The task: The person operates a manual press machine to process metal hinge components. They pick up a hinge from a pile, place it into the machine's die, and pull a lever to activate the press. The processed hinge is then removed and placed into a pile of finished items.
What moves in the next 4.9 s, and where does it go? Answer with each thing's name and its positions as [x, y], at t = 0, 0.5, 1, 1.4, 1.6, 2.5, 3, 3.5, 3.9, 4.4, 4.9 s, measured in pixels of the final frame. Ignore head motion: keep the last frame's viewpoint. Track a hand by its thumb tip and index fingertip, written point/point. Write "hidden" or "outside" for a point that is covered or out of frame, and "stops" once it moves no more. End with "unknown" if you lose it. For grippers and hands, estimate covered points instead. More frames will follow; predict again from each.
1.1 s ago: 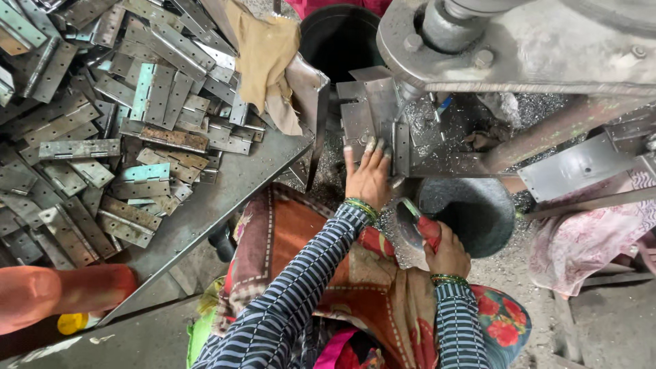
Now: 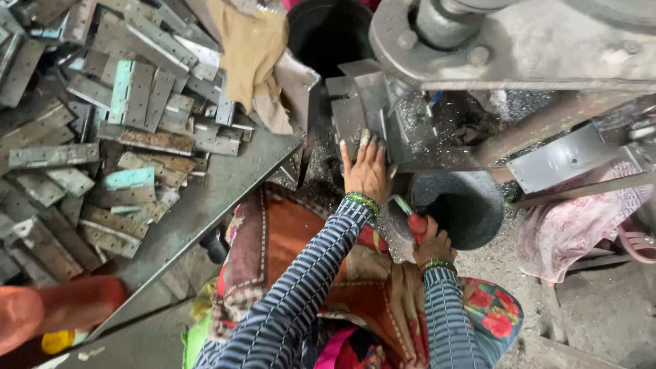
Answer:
press lever with red cloth grip: [414, 219] [419, 216] [422, 210] [419, 218] [424, 210] [411, 223] [412, 220] [411, 217] [412, 217] [415, 218] [421, 212]
steel hinge: [390, 131] [382, 118] [379, 108] [379, 106] [379, 104] [363, 87] [392, 156] [395, 115] [386, 145] [388, 137] [387, 137]
left hand: [388, 167]/[379, 145] [383, 147]/[375, 131] [378, 139]/[376, 119] [376, 133]/[375, 116] [373, 132]/[375, 116] [369, 124]/[366, 102] [375, 184]/[383, 161] [396, 146]/[385, 119] [397, 180]/[381, 145] [393, 166]/[375, 138] [379, 172]/[375, 145]
right hand: [412, 240]/[431, 211] [417, 238]/[443, 210] [423, 234]/[444, 209] [415, 241]/[436, 214] [425, 229]/[446, 210] [405, 235]/[426, 208] [412, 246]/[429, 217] [413, 242]/[429, 217] [413, 243]/[432, 217] [420, 238]/[436, 214] [427, 236]/[442, 211]

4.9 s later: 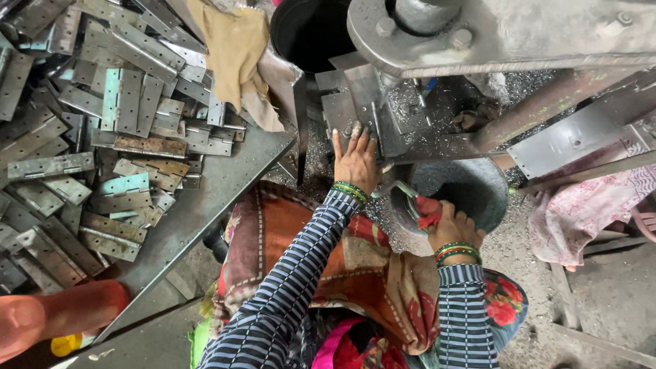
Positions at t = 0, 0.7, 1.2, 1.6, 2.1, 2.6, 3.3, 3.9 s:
press lever with red cloth grip: [421, 203] [415, 209] [424, 200] [419, 207] [413, 214] [418, 208] [426, 205] [428, 205]
steel hinge: [382, 129] [377, 114] [376, 104] [375, 100] [368, 85] hidden hidden hidden
left hand: [376, 165]/[370, 138] [383, 146]/[369, 123] [378, 131]/[370, 114] [374, 128]/[371, 108] [365, 112]/[368, 94] [382, 130]/[371, 106] [185, 177]/[168, 159] [132, 201]/[139, 180]
right hand: [428, 227]/[443, 201] [420, 232]/[436, 204] [429, 221]/[448, 196] [419, 232]/[438, 201] [404, 231]/[427, 200] [421, 231]/[437, 205] [429, 230]/[445, 208] [430, 230]/[448, 205]

